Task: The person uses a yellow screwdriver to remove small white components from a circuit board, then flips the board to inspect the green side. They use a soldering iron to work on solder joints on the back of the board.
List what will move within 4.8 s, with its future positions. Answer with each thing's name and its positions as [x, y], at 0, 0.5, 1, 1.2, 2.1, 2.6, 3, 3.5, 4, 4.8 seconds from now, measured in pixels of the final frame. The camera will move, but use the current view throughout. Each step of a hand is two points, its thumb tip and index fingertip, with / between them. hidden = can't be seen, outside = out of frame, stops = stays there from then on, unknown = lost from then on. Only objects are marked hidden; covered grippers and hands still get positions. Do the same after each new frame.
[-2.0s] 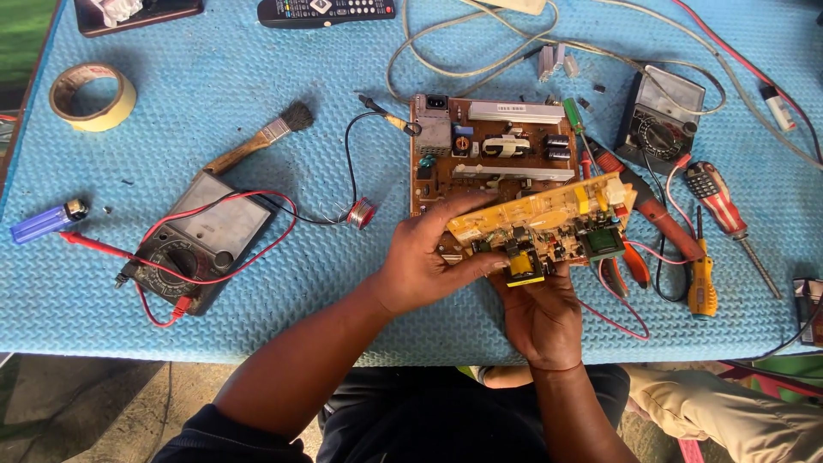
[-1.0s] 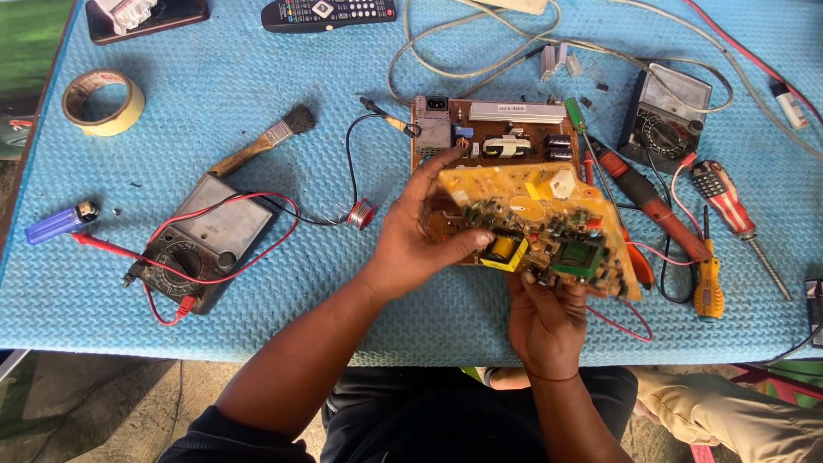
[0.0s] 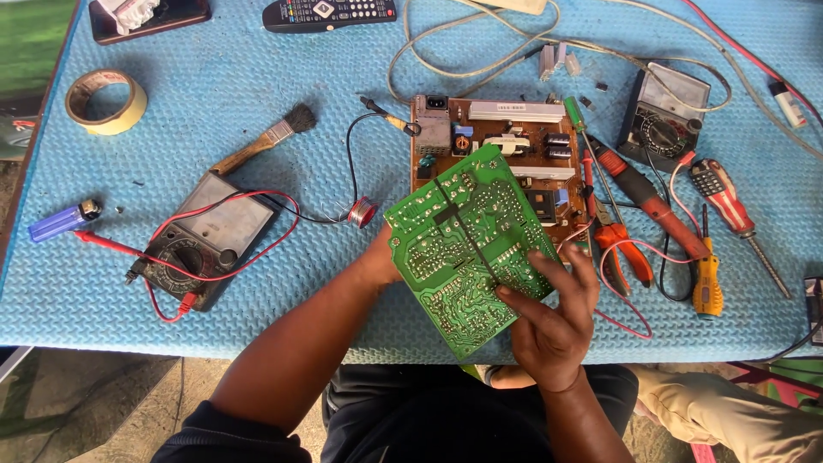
green and yellow circuit board: [472, 248] [471, 269] [466, 280] [467, 282] [471, 281] [474, 277] [474, 256] [568, 220] [531, 216] [507, 215]
left hand: [457, 224]/[457, 223] [412, 259]/[412, 259] [414, 290]/[413, 289] [414, 293]/[413, 292] [419, 299]/[418, 298] [459, 245]/[456, 243] [473, 234]/[470, 232] [485, 231]/[489, 218] [493, 249]/[466, 172] [478, 218]/[451, 169]
right hand: [530, 299]/[501, 293] [537, 288]/[545, 252] [514, 295]/[513, 269] [515, 297]/[515, 266] [520, 291]/[515, 265] [523, 289]/[530, 262] [495, 332]/[504, 269] [575, 298]/[583, 262] [565, 275]/[537, 235] [550, 274]/[516, 236]

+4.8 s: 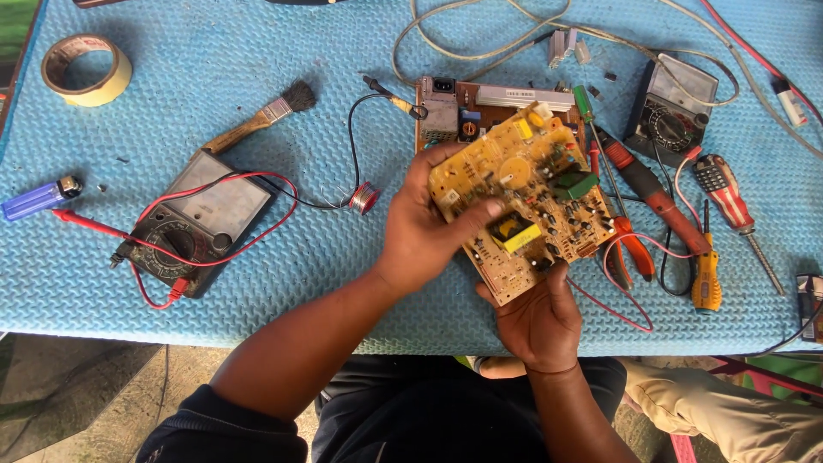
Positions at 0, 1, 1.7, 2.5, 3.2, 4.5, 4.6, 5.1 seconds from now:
green and yellow circuit board: [521, 203] [524, 213] [524, 211] [478, 263] [482, 258] [479, 262] [479, 261] [498, 260]
left hand: [495, 205]/[466, 154] [453, 176]/[461, 139] [471, 210]/[463, 130] [462, 201]/[476, 123] [465, 221]/[480, 205] [448, 269]/[491, 211] [449, 268]/[490, 207] [496, 247]/[519, 213]
right hand: [561, 265]/[525, 226] [559, 277]/[526, 256] [512, 303]/[527, 250] [509, 332]/[515, 298] [499, 371]/[500, 314] [491, 299]/[535, 244] [492, 297]/[534, 244] [569, 292]/[610, 238]

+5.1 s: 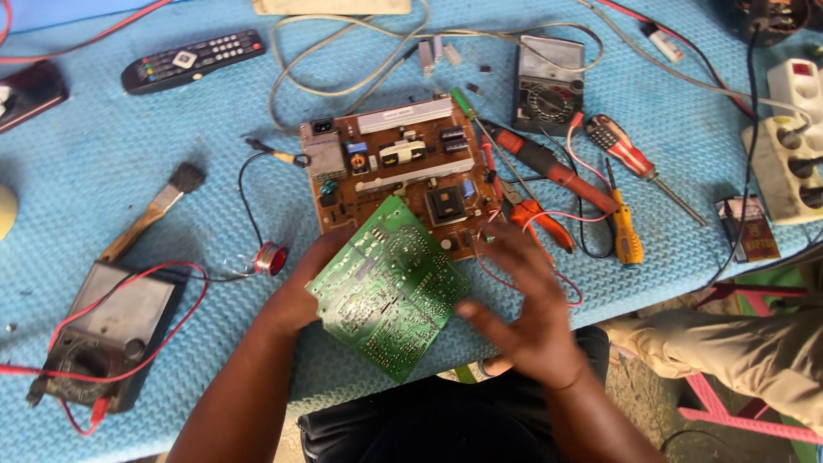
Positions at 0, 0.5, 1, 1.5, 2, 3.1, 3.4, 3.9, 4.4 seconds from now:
green and yellow circuit board: [388, 288] [406, 266] [400, 254] [400, 253] [382, 291] [393, 285] stops
wooden-handled soldering iron: [759, 15] outside outside hidden hidden [503, 291] [477, 291] [459, 291] [452, 308]
left hand: [378, 278]/[401, 235] [396, 248]/[414, 221] [398, 220]/[419, 199] [391, 244]/[416, 207] [371, 277]/[388, 233] [383, 269]/[401, 224] [384, 269]/[401, 229] stops
right hand: [462, 299]/[480, 238] outside outside/[811, 13] unknown

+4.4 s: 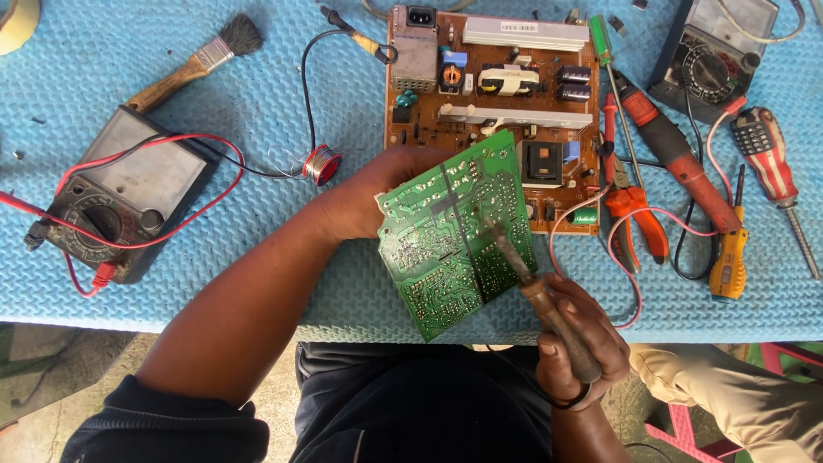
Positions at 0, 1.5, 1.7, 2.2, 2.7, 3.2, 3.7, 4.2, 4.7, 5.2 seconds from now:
wooden-handled soldering iron: [536, 292] [522, 287] stops
right hand: [544, 340]/[560, 306] [524, 331]/[543, 306] [522, 331]/[542, 305] [521, 330]/[542, 305] [518, 331]/[542, 306] [514, 332]/[541, 307] [520, 334]/[539, 306] [526, 331]/[546, 304] [522, 329]/[542, 305] [517, 331]/[539, 307]

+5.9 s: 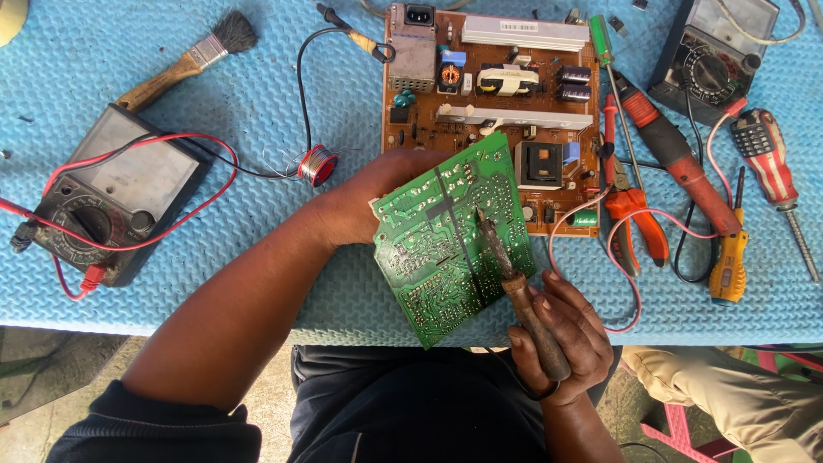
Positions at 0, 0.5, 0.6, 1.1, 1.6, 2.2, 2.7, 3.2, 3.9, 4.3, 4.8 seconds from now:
left hand: [457, 213]/[483, 178] [458, 215]/[486, 178] [458, 215]/[485, 178] [456, 216]/[482, 183] [455, 223]/[486, 174] [455, 219]/[484, 176] [453, 222]/[474, 195] [453, 227]/[477, 190] [455, 225]/[487, 171] stops
right hand: [515, 333]/[540, 308] [519, 333]/[540, 307] [519, 332]/[542, 307] [520, 333]/[541, 308] [532, 332]/[550, 305] [525, 331]/[545, 305] [522, 333]/[543, 306] [522, 333]/[543, 306] [531, 341]/[548, 310] [528, 333]/[545, 306] [524, 334]/[544, 307]

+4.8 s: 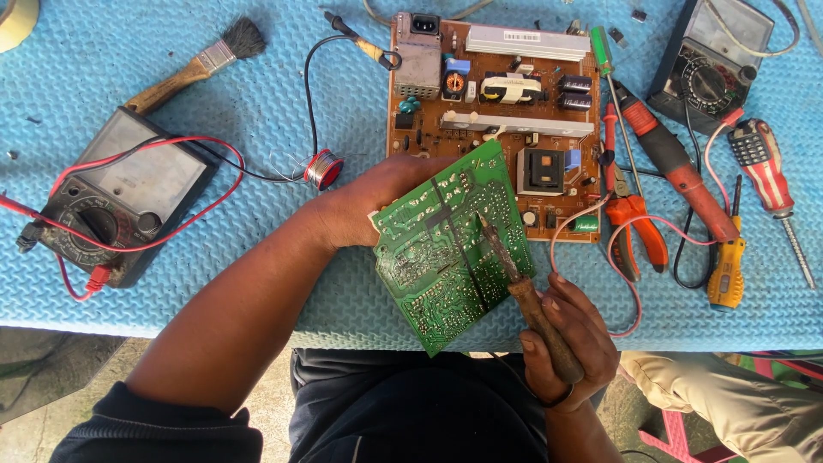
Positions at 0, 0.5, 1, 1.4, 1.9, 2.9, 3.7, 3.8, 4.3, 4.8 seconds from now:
green and yellow circuit board: [454, 246] [453, 246] [453, 246] [453, 247] [452, 247] [459, 249] [464, 247] [468, 251] [478, 254] [480, 238]
wooden-handled soldering iron: [523, 292] [521, 291] [521, 291] [520, 291] [518, 291] [555, 286] [561, 282] [569, 282] [673, 318] outside
left hand: [459, 231]/[492, 180] [458, 231]/[487, 183] [458, 227]/[482, 193] [456, 226]/[477, 201] [455, 224]/[475, 202] [460, 218]/[484, 192] [431, 209]/[459, 161] [443, 200]/[468, 158] [493, 185]/[507, 148] [670, 176]/[683, 170]
right hand: [526, 337]/[546, 310] [527, 337]/[545, 308] [526, 335]/[544, 308] [526, 334]/[543, 306] [524, 333]/[542, 305] [552, 343]/[581, 310] [535, 322]/[567, 307] [539, 323]/[574, 309] [629, 357]/[677, 348] [762, 431]/outside

